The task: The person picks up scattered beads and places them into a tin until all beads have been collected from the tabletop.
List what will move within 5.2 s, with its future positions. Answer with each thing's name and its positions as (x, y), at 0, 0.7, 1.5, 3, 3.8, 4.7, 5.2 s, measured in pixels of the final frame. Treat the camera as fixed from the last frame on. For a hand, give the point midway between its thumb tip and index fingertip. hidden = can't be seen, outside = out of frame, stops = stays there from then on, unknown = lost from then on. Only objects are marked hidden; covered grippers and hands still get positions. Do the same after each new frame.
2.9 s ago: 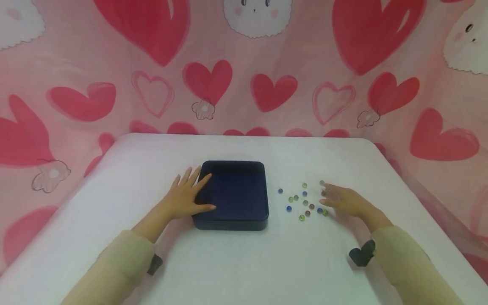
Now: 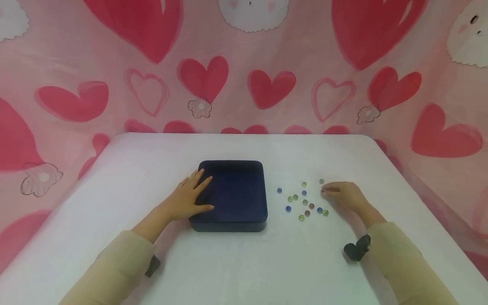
reddish-brown glass bead: (323, 191) (319, 187) (308, 186) (267, 188) (247, 190) (234, 191) (231, 193)
right hand: (325, 192) (319, 188) (308, 185) (267, 188) (246, 191) (233, 192) (229, 193)

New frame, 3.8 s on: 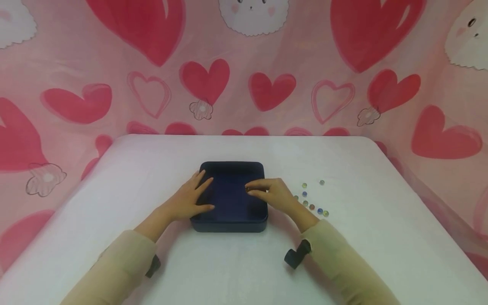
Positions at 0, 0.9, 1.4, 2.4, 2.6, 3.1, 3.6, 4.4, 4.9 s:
reddish-brown glass bead: (248, 189) (236, 191) (233, 192) (236, 202) (236, 203) (235, 203) (234, 204) (235, 189) (235, 189)
right hand: (247, 191) (234, 193) (230, 194) (232, 206) (232, 208) unknown

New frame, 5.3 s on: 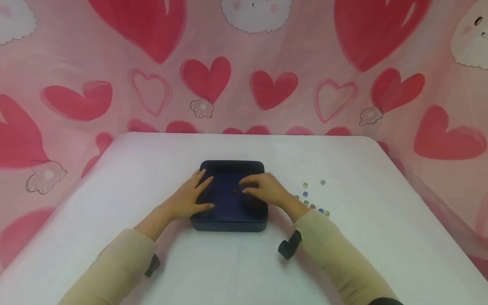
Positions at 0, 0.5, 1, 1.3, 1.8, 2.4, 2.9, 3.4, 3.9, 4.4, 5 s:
right hand: (241, 189) (248, 188) (261, 187) (268, 186) (279, 185) (297, 181) (308, 178) (319, 177) (325, 178) (327, 178) (325, 182)

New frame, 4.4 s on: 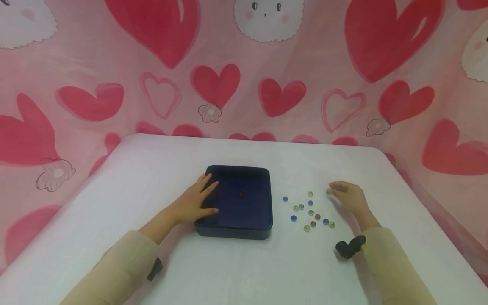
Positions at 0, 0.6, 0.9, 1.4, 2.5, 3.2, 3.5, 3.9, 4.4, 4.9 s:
pale green glass bead: (329, 191) (328, 191) (328, 192) (328, 191) (310, 189) (296, 185) (288, 186) (276, 187) (261, 188) (244, 188)
right hand: (333, 187) (331, 191) (331, 192) (330, 191) (311, 187) (296, 185) (288, 187) (276, 187) (261, 188) (245, 189)

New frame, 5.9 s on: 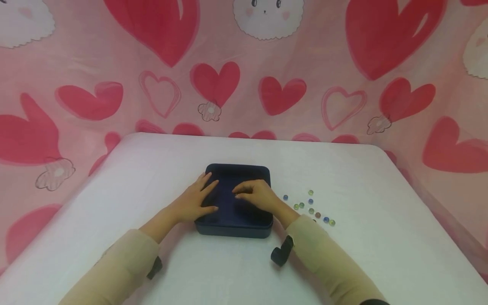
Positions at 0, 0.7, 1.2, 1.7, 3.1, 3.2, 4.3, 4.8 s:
pale green glass bead: (235, 195) (238, 204) (239, 208) hidden (240, 198) stops
right hand: (233, 196) (236, 205) (238, 210) unknown

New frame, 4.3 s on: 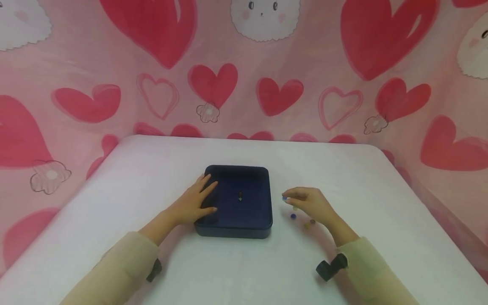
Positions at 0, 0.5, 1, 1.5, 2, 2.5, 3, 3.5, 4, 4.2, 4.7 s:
yellow-green glass bead: (331, 222) (331, 222) (331, 222) (331, 222) (331, 222) (331, 222) (330, 216) (320, 210) (302, 205) (296, 203) (274, 195)
right hand: (285, 199) (306, 202) (322, 208) (329, 218) (332, 224) (333, 224) (333, 217) (321, 210) (305, 205) (296, 203) (275, 196)

